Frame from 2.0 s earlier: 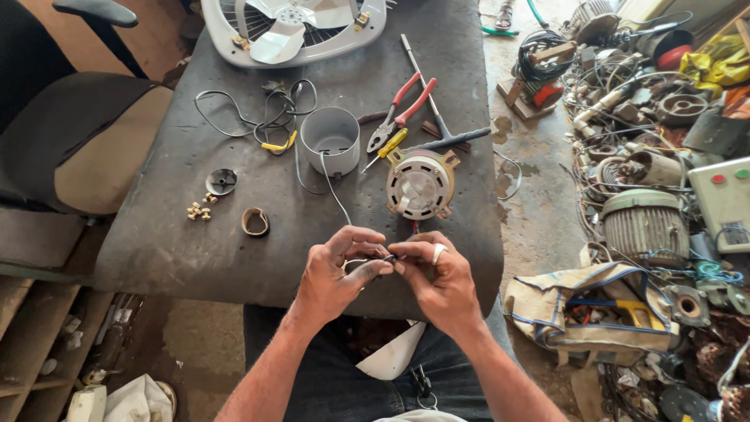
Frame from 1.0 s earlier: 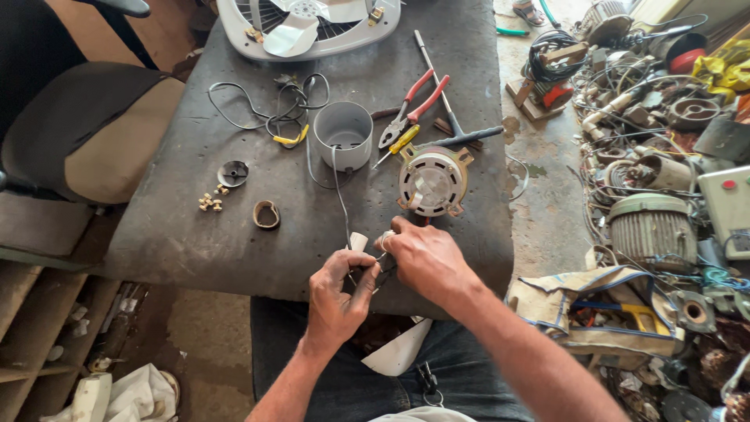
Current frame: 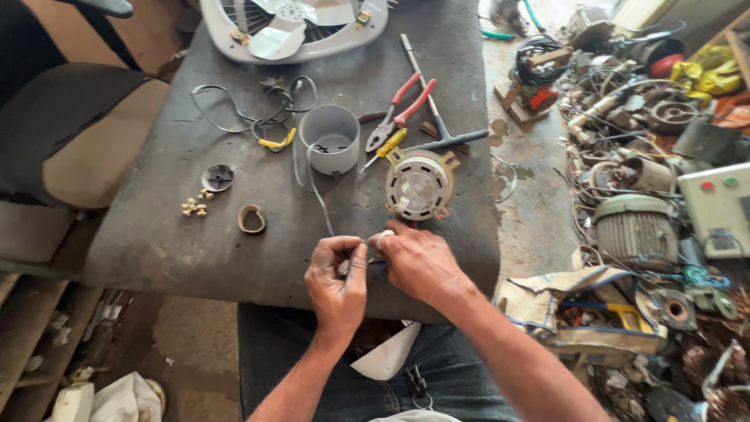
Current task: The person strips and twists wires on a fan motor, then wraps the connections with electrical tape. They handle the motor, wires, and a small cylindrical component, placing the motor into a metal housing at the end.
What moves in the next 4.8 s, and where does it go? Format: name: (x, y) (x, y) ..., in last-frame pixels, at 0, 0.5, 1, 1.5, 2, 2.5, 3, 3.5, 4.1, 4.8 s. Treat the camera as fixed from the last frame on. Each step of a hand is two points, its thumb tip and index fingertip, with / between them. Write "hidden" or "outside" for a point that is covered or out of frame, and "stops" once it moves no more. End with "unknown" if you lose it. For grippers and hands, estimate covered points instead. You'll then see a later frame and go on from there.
small white cylindrical capacitor: (343, 267) (361, 270) (380, 273) (383, 274) (388, 274) (392, 280) (390, 276) (387, 272) (387, 276) (388, 279)
red, yellow and blue motor wires: (375, 257) (412, 236) (417, 240) stops
left hand: (360, 246)/(354, 245) (387, 252)/(385, 243) (409, 264)/(409, 251) (414, 270)/(415, 259) (419, 275)/(421, 258) (423, 276)/(425, 268) (418, 278)/(422, 270) (415, 273)/(419, 264) (414, 278)/(418, 268) (415, 282)/(419, 274)
right hand: (394, 257)/(375, 241) (412, 260)/(409, 252) (428, 260)/(424, 255) (429, 268)/(428, 254) (431, 272)/(458, 232) (434, 272)/(466, 234) (442, 272)/(444, 242) (438, 279)/(435, 269) (432, 280)/(435, 275) (422, 289)/(429, 269)

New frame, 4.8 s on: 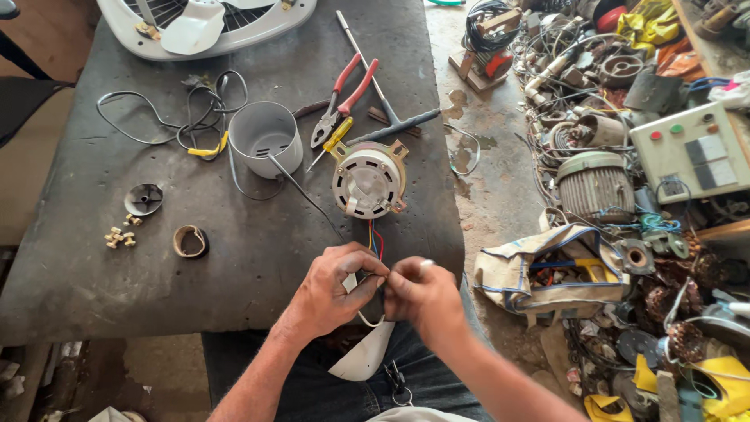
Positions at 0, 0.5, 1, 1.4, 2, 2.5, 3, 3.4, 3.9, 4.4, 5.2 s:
red, yellow and blue motor wires: (375, 240) (376, 241) (376, 241) (376, 242) (376, 243) (375, 241) (374, 241) (374, 240) (374, 240) (362, 249) (367, 235)
left hand: (378, 280)/(380, 271) (378, 281)/(379, 270) (378, 280)/(379, 269) (379, 281)/(381, 272) (378, 281)/(381, 270) (379, 278)/(381, 269) (379, 277)/(380, 268) (375, 279)/(378, 269) (368, 270)/(372, 253) (344, 269)/(336, 241) (343, 271)/(340, 258)
right hand: (388, 283)/(394, 261) (394, 282)/(392, 274) (403, 274)/(402, 258) (396, 271)/(393, 266) (391, 280)/(399, 265) (401, 279)/(395, 268) (397, 281)/(391, 268) (394, 271)/(396, 270) (398, 270)/(386, 254) (363, 256)/(360, 234) (364, 263)/(358, 256)

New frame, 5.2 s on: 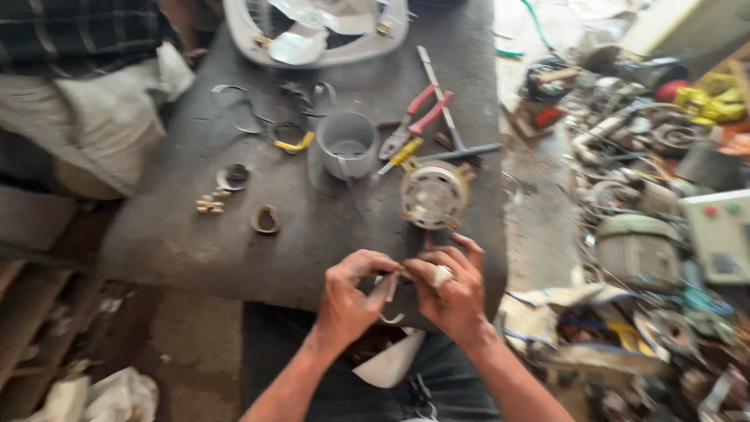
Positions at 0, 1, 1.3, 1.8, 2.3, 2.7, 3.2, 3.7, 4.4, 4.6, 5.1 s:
black electrical tape roll: (266, 219) (399, 326) (405, 347) (416, 377) (418, 375) (415, 376) (418, 374) (405, 336) (397, 335) stops
red, yellow and blue motor wires: (425, 245) (424, 261) stops
left hand: (393, 275)/(393, 263) (394, 359)/(394, 342) (399, 381)/(392, 360) (395, 394)/(414, 377) (395, 395)/(414, 373) (395, 396)/(412, 374) (395, 392)/(414, 369) (401, 364)/(414, 347) (396, 363)/(406, 346) (393, 359)/(407, 345) (398, 368)/(405, 353)
right hand: (413, 272)/(410, 264) (403, 354)/(415, 312) (408, 371)/(412, 330) (431, 383)/(461, 362) (425, 381)/(476, 362) (424, 384)/(475, 360) (421, 379)/(483, 355) (423, 352)/(427, 335) (423, 356)/(426, 330) (417, 348)/(419, 335) (417, 351)/(427, 343)

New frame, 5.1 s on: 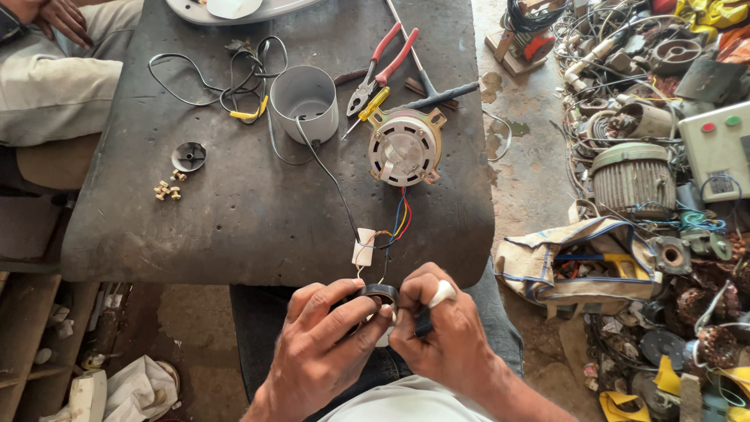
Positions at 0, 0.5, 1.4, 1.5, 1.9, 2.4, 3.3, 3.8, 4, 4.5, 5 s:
black electrical tape roll: (377, 300) (376, 297) (345, 330) (358, 334) (247, 293) (75, 229) (243, 181) stops
left hand: (384, 330)/(388, 315) (380, 328)/(384, 312) (320, 334)/(339, 334) (328, 346)/(348, 338) (333, 296)/(357, 313) (74, 199)/(71, 208) (396, 301)/(386, 301) (368, 240)/(366, 222) (364, 244)/(364, 233) (361, 244)/(357, 218) (361, 245)/(360, 239)
right hand: (403, 311)/(412, 302) (398, 317)/(398, 297) (425, 341)/(397, 271) (398, 363)/(379, 290) (397, 356)/(397, 337) (461, 317)/(461, 302) (386, 310)/(391, 310) (394, 253)/(390, 251) (385, 247)/(382, 247) (370, 247)/(366, 246) (371, 250)/(371, 247)

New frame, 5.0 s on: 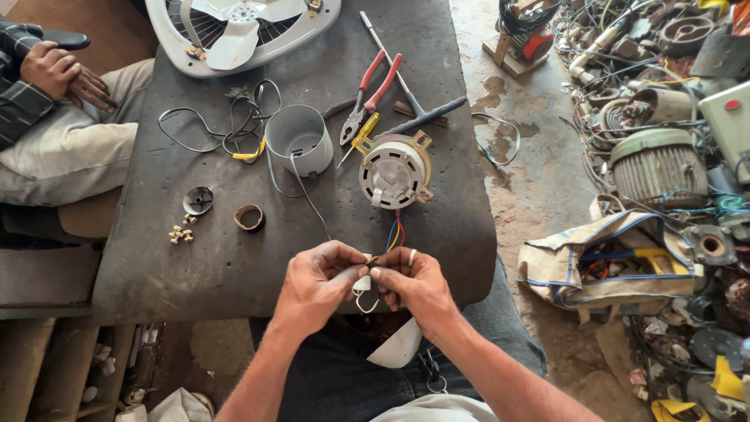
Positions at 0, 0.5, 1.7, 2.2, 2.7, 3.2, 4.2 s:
small white cylindrical capacitor: (362, 278) (354, 280) (354, 276) (356, 264) (349, 264) (350, 262) (353, 258)
red, yellow and blue motor wires: (395, 236) (365, 254) (391, 219) (370, 246) (389, 219) (394, 228) (385, 249)
left hand: (364, 268)/(364, 261) (353, 264)/(357, 258) (359, 256)/(365, 257) (356, 253)/(359, 241) (361, 259)/(364, 258) (359, 262)/(362, 264) (365, 252)/(361, 243)
right hand: (376, 271)/(377, 268) (374, 272)/(352, 266) (376, 266)/(367, 260) (380, 245)/(369, 219) (380, 262)/(363, 255) (387, 286)/(374, 281) (391, 258)/(378, 221)

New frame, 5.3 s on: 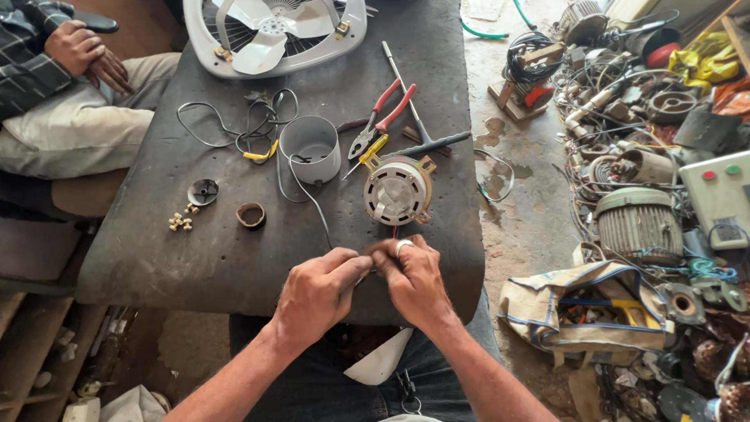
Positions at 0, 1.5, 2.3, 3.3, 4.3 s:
red, yellow and blue motor wires: (394, 234) (370, 262) (368, 267) (369, 263) (396, 263)
left hand: (359, 275)/(368, 261) (359, 265)/(354, 255) (362, 272)/(356, 260) (359, 266)/(358, 260) (296, 183)/(297, 166)
right hand: (378, 256)/(371, 254) (375, 264)/(369, 253) (380, 272)/(364, 265) (389, 278)/(365, 251) (436, 261)/(437, 253)

